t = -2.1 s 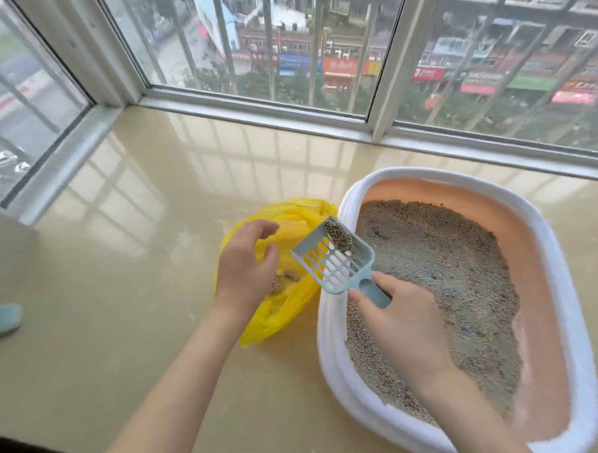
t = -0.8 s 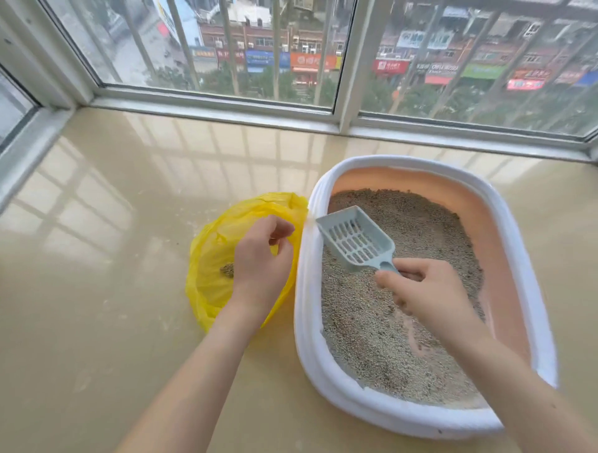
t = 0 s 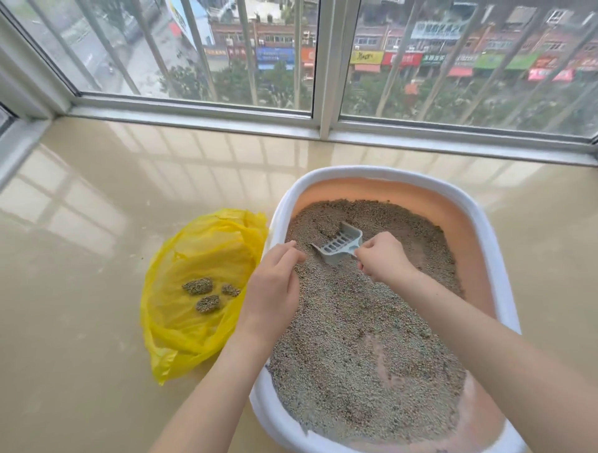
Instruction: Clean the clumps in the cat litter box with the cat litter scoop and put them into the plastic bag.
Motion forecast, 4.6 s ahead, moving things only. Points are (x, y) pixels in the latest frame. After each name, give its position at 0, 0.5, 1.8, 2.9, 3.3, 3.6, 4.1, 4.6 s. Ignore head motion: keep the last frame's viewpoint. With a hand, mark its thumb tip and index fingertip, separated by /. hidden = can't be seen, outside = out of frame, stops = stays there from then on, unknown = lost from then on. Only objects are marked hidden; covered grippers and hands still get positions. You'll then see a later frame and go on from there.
light blue litter scoop: (340, 243) (335, 243) (336, 276) (227, 260) (366, 297) (433, 371) (339, 386) (316, 363)
rounded gray litter clump: hidden hidden (341, 256) (222, 272) stops
left hand: (287, 273)/(302, 261) (289, 271)/(304, 262) (271, 269)/(288, 255) (160, 271)/(174, 256) (261, 283)/(277, 270) (290, 301)/(304, 292) (289, 301)/(301, 295) (284, 300)/(301, 297)
right hand: (362, 252)/(355, 260) (353, 261)/(350, 283) (364, 313)/(369, 351) (251, 288)/(259, 299) (400, 314)/(410, 343) (470, 352)/(506, 365) (358, 382)/(382, 408) (341, 368)/(347, 388)

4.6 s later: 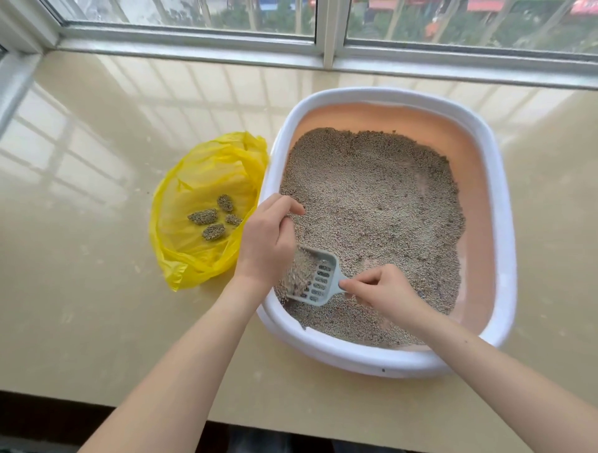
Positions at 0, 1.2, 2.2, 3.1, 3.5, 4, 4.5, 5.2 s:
light blue litter scoop: (315, 277) (366, 230) (201, 193) (428, 217) (471, 232) (426, 232) (401, 195) (366, 208)
left hand: (283, 217)/(300, 215) (282, 218)/(299, 214) (130, 216)/(141, 199) (282, 202)/(294, 192) (286, 207)/(298, 198) stops
right hand: (338, 282)/(343, 298) (393, 253)/(393, 279) (228, 197)/(233, 212) (464, 224)/(478, 240) (494, 200)/(506, 200) (466, 214)/(471, 214) (418, 173)/(412, 176) (436, 221)/(428, 231)

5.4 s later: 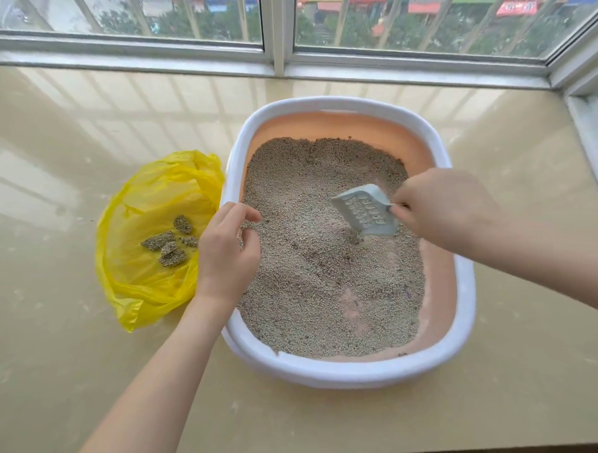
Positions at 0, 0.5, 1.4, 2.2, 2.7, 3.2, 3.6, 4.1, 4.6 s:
light blue litter scoop: (366, 210) (371, 252) (279, 247) (309, 249) (313, 240) (302, 232) (202, 213) (144, 229) (142, 218)
left hand: (244, 229)/(257, 222) (243, 229)/(256, 221) (237, 228)/(255, 220) (238, 229)/(256, 222) (237, 228)/(255, 222) (236, 230)/(253, 218) (128, 225)/(142, 208) (58, 258)/(75, 237) (74, 259)/(90, 240)
right hand: (395, 203)/(416, 212) (393, 246)/(411, 257) (300, 245)/(317, 262) (342, 255)/(346, 276) (344, 252)/(349, 276) (337, 248)/(340, 276) (242, 227)/(251, 258) (213, 263)/(194, 257) (199, 210)/(201, 224)

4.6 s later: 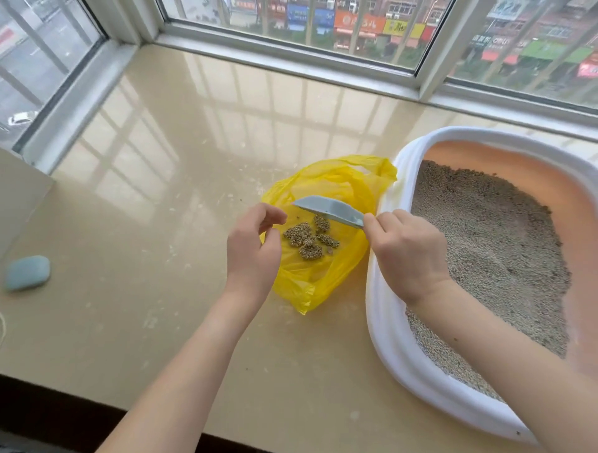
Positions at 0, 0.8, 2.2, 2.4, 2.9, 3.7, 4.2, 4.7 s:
light blue litter scoop: (330, 210) (510, 228) (504, 301) (499, 311) (452, 329) (470, 300) (559, 310) (460, 321)
left hand: (269, 233)/(287, 220) (400, 245)/(421, 232) (424, 252)/(440, 246) (421, 251)/(439, 246) (422, 247)/(435, 245) stops
right hand: (394, 215)/(385, 228) (550, 254)/(548, 280) (543, 306)/(571, 336) (539, 315)/(562, 340) (472, 325)/(498, 350) (507, 308)/(512, 324) (597, 310)/outside (478, 318)/(511, 340)

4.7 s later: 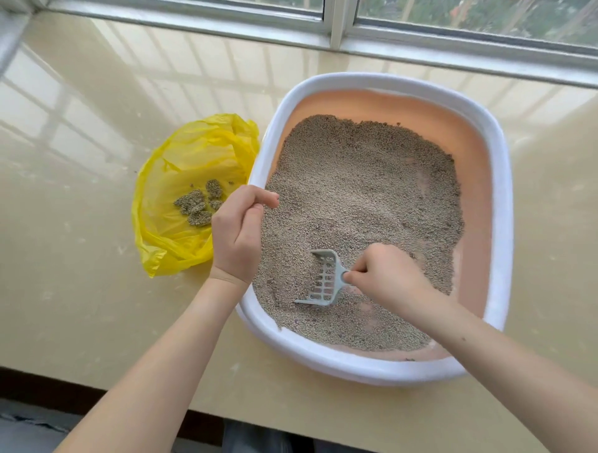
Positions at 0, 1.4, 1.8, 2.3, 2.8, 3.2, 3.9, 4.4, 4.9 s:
light blue litter scoop: (322, 277) (341, 246) (334, 253) (326, 227) (181, 183) (177, 182) (184, 167) (382, 250) (399, 315)
left hand: (254, 204)/(274, 203) (254, 205)/(275, 204) (254, 206)/(273, 205) (259, 205)/(273, 203) (102, 172)/(110, 161) (89, 185)/(101, 174) (118, 191)/(131, 184) (275, 196)/(287, 196) (292, 211)/(301, 213)
right hand: (343, 273)/(364, 292) (374, 259)/(379, 282) (368, 266)/(374, 292) (357, 249)/(358, 274) (215, 202)/(231, 221) (233, 217)/(212, 210) (215, 183)/(219, 213) (374, 295)/(362, 287) (391, 341)/(379, 310)

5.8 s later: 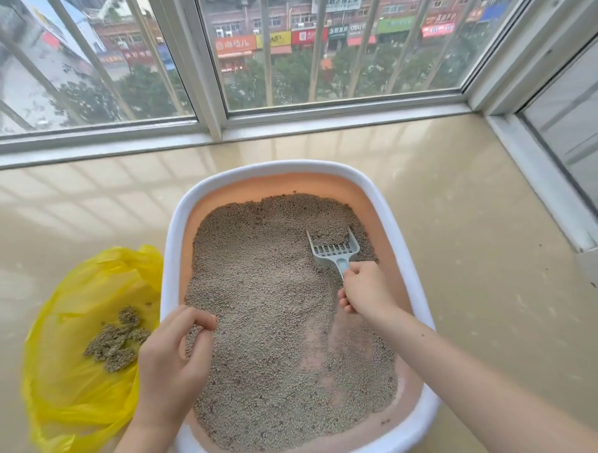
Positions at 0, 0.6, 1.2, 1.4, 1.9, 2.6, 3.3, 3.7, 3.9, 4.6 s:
light blue litter scoop: (335, 246) (306, 220) (288, 268) (300, 265) (262, 235) (249, 228) (247, 267) (249, 278) (231, 283) (79, 331)
left hand: (207, 329)/(218, 327) (202, 327)/(213, 327) (198, 328)/(209, 330) (197, 329)/(207, 331) (197, 327)/(206, 331) (196, 328)/(204, 332) (195, 331)/(205, 333) (197, 334)/(206, 338) (188, 337)/(199, 337) (35, 408)/(56, 389)
right hand: (350, 271)/(338, 263) (309, 245)/(294, 245) (315, 299)/(297, 293) (333, 284)/(321, 297) (285, 247)/(273, 254) (272, 261)/(262, 272) (279, 299)/(263, 304) (281, 315)/(261, 315) (267, 325)/(248, 332) (152, 372)/(148, 342)

